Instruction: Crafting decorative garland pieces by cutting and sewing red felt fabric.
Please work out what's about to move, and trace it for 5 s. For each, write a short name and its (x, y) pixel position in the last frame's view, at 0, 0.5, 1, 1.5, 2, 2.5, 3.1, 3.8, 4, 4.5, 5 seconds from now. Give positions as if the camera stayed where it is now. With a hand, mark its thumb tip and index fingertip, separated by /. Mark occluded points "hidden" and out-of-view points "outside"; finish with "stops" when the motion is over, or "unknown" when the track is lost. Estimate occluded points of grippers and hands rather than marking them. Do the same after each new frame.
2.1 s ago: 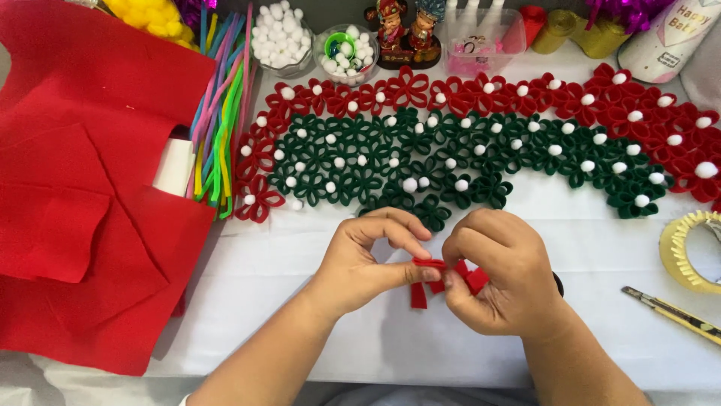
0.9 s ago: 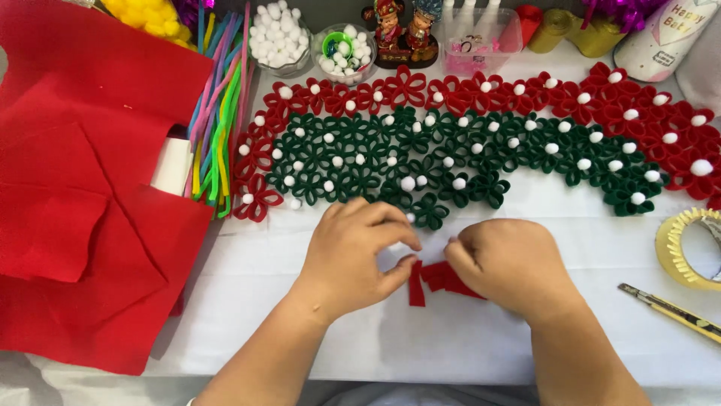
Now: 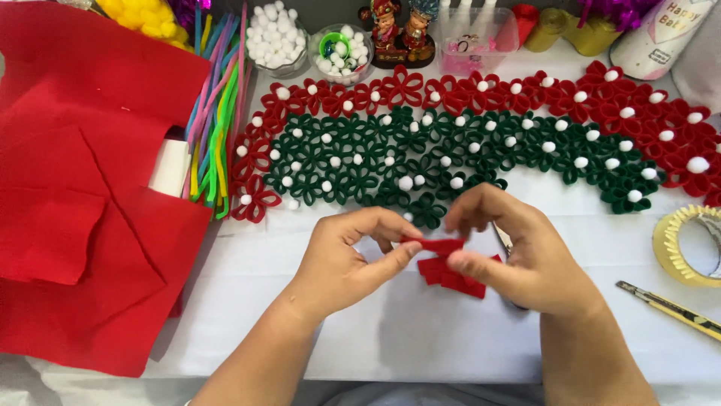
small red felt strip: (433, 245) (444, 232) (423, 229) (421, 230) (417, 237) (415, 241) (419, 242) (418, 240) (427, 243) (429, 236) (404, 224)
left hand: (414, 253)/(416, 239) (427, 254)/(426, 237) (421, 260)/(421, 228) (418, 247)/(421, 227) (423, 257)/(407, 202) (423, 259)/(405, 196) (427, 260)/(406, 198) (422, 257)/(398, 194) (432, 283)/(401, 183) (430, 256)/(424, 244) (399, 239)/(399, 224)
right hand: (452, 264)/(450, 228) (450, 245)/(505, 224) (439, 243)/(456, 241) (448, 260)/(501, 215) (445, 253)/(469, 196) (434, 263)/(471, 205) (435, 263)/(478, 207) (448, 255)/(488, 204) (455, 250)/(500, 204) (449, 252)/(471, 201) (433, 278)/(421, 209)

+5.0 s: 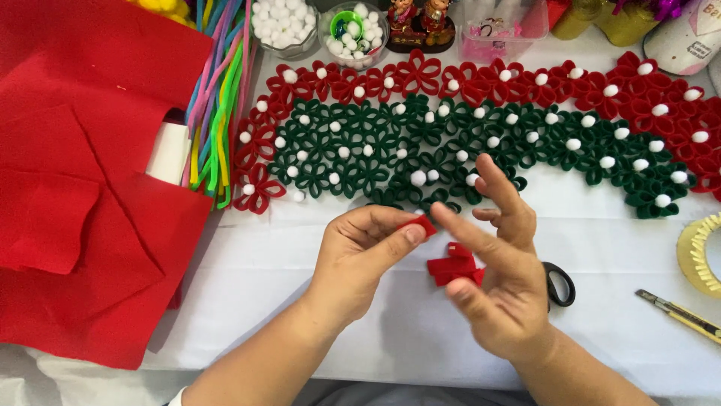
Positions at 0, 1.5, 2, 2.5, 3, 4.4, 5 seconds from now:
small red felt strip: (420, 227) (425, 251) (424, 262) (418, 223) (432, 239) (364, 314) (360, 308)
left hand: (410, 238)/(411, 223) (430, 267)/(431, 253) (434, 273)/(431, 267) (405, 230)/(410, 218) (423, 246)/(425, 234) (361, 322)/(362, 305) (355, 317)/(356, 301)
right hand: (449, 286)/(438, 209) (497, 302)/(444, 244) (449, 325)/(412, 252) (478, 330)/(438, 239) (432, 330)/(423, 262) outside outside

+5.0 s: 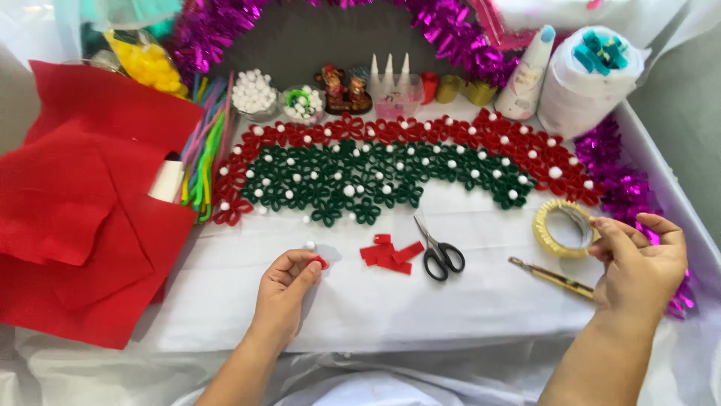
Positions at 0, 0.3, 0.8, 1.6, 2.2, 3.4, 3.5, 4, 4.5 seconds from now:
small red felt strip: (319, 263) (313, 140) (339, 107) (346, 118) (348, 116) (344, 110) (344, 108) (347, 112) (337, 117)
left hand: (315, 268)/(316, 258) (312, 154)/(314, 133) (335, 118)/(339, 111) (338, 119)/(347, 114) (341, 118)/(350, 109) (345, 120)/(350, 108) (343, 119)/(351, 107) (346, 122)/(351, 112) (336, 125)/(342, 115)
right hand: (610, 223)/(648, 219) (601, 136)/(663, 95) (398, 116)/(446, 60) (382, 143)/(434, 74) (381, 141)/(435, 74) (386, 133)/(457, 66) (385, 134)/(456, 64) (384, 131)/(453, 64) (378, 132)/(445, 76)

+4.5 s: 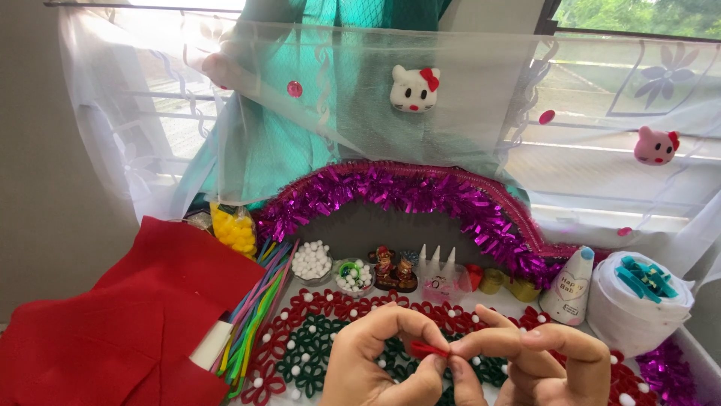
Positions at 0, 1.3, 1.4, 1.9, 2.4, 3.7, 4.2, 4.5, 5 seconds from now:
small red felt strip: (429, 351) (427, 387) (429, 392) outside (436, 355) (429, 368) outside stops
left hand: (431, 364)/(438, 355) (449, 400)/(438, 399) outside outside (436, 371)/(433, 333) (414, 376)/(424, 354) outside outside outside
right hand: (465, 367)/(540, 338) (457, 396)/(479, 384) (463, 405)/(488, 369) outside/(469, 365) (474, 364)/(484, 327) outside outside outside outside

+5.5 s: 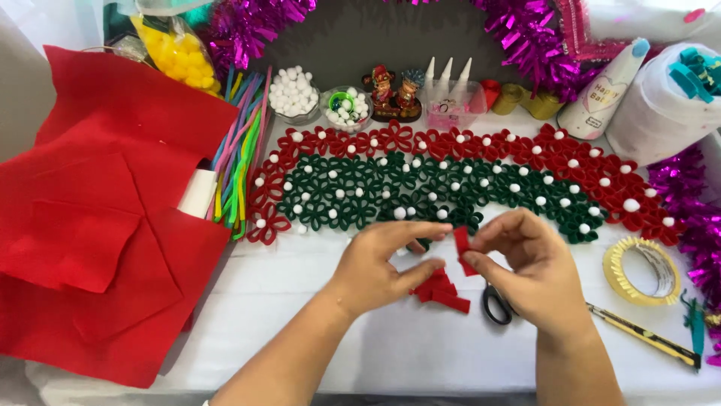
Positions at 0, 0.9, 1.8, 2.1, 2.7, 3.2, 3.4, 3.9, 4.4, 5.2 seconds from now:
small red felt strip: (465, 250) (440, 238) (442, 238) (441, 237) (441, 236) (439, 230) (435, 230) (436, 233) (439, 235) (433, 243)
left hand: (437, 266)/(446, 230) (446, 271)/(430, 247) (434, 252)/(422, 225) (439, 251)/(438, 236) (437, 243)/(435, 232) (428, 240)/(427, 229) (423, 239)/(422, 227) (425, 239)/(424, 228) (429, 244)/(431, 233) (429, 255)/(429, 238)
right hand: (473, 264)/(488, 241) (446, 261)/(451, 252) (450, 257)/(471, 237) (455, 251)/(474, 233) (463, 236)/(483, 225) (701, 297)/outside (701, 307)/outside (702, 300)/outside (641, 259)/(709, 248) (467, 278)/(519, 245)

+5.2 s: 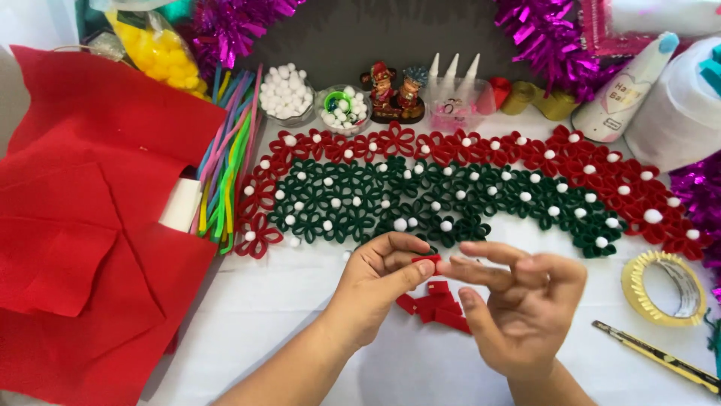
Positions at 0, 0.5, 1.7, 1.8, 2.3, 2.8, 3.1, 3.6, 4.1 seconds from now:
small red felt strip: (428, 264) (427, 265) (420, 274) (417, 275) (413, 277) (426, 295) (432, 301) (431, 295) (439, 287)
left hand: (424, 269)/(425, 250) (420, 270)/(424, 251) (410, 273)/(419, 244) (409, 274)/(418, 242) (408, 281)/(410, 239) (422, 300)/(430, 247) (427, 304)/(436, 255) (426, 298)/(431, 251) (436, 292)/(434, 262)
right hand: (466, 298)/(527, 268) (468, 285)/(497, 247) (463, 291)/(536, 311) (458, 289)/(514, 323) (463, 303)/(471, 318) (476, 322)/(450, 304) (466, 329)/(456, 312) (476, 326)/(469, 314) (465, 288)/(492, 257)

